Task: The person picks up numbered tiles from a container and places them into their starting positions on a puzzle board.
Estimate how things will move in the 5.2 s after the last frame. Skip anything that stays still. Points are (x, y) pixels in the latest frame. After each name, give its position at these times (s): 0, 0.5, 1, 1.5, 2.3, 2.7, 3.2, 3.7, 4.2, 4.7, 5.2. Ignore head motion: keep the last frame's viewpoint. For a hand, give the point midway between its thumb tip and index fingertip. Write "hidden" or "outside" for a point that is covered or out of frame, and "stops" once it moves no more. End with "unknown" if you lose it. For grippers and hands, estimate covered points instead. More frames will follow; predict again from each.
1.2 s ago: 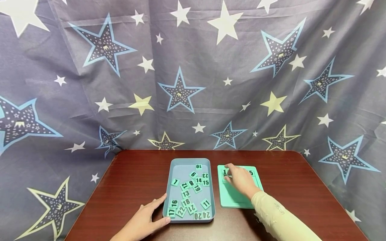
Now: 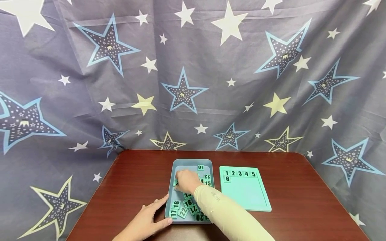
green number 7 tile: (177, 182) (179, 179) (199, 173) (233, 173) (235, 180) stops
right hand: (172, 184) (174, 177) (194, 168) (228, 170) (230, 177) (229, 177) (229, 177) (229, 177) (230, 175) (217, 172) (186, 181)

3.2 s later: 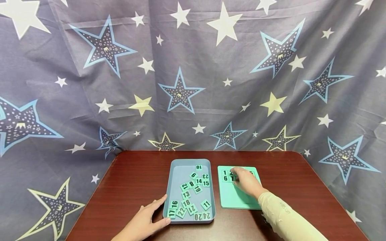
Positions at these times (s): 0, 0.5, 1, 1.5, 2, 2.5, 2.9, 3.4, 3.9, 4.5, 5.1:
right hand: (227, 176) (227, 176) (228, 174) (215, 171) (184, 181) (184, 186) (185, 187) (181, 189) (185, 192) (184, 188) (185, 185)

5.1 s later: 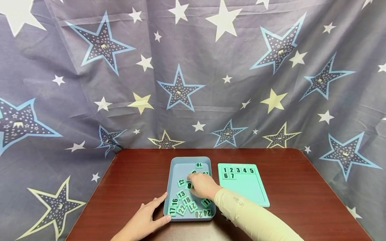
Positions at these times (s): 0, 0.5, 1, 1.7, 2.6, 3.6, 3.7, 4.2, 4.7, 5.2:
green number 8 tile: (189, 185) (215, 172) (241, 177) stops
right hand: (185, 183) (210, 169) (237, 173) (236, 173) (236, 174) (189, 169) (186, 171) (185, 175) (183, 175) (191, 166)

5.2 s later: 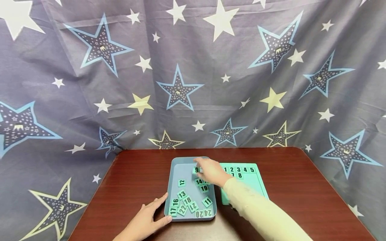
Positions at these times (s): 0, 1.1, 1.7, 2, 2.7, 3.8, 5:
green number 9 tile: (197, 170) (248, 176) stops
green number 10 tile: (199, 164) (199, 164) (199, 164) (199, 164) (199, 164) hidden (194, 175)
right hand: (191, 166) (242, 170) (241, 171) (241, 171) (236, 162) (189, 167) (188, 174)

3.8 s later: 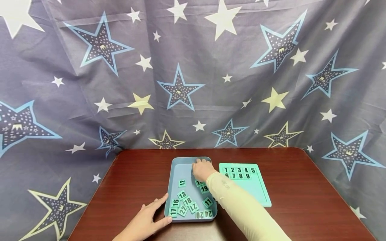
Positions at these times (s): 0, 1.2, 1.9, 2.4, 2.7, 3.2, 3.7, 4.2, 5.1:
green number 10 tile: hidden (194, 175) (196, 177) (195, 177) (195, 174) (240, 164) (256, 177) stops
right hand: (189, 167) (188, 174) (189, 174) (189, 175) (190, 169) (234, 161) (250, 172) stops

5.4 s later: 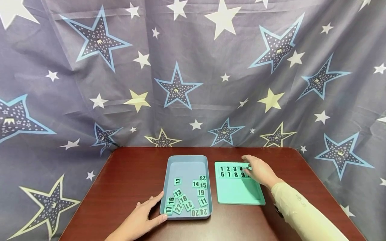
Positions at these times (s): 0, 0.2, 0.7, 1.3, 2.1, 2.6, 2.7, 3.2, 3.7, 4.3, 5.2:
green number 11 tile: (203, 202) (203, 202) (203, 202) (203, 202) (203, 202) (202, 199) (201, 198) (201, 195) (209, 181) (226, 181) (224, 180)
right hand: (237, 163) (223, 160) (170, 179) (186, 175) (199, 193) (195, 196) (195, 194) (195, 195) (202, 177) (220, 178) (217, 177)

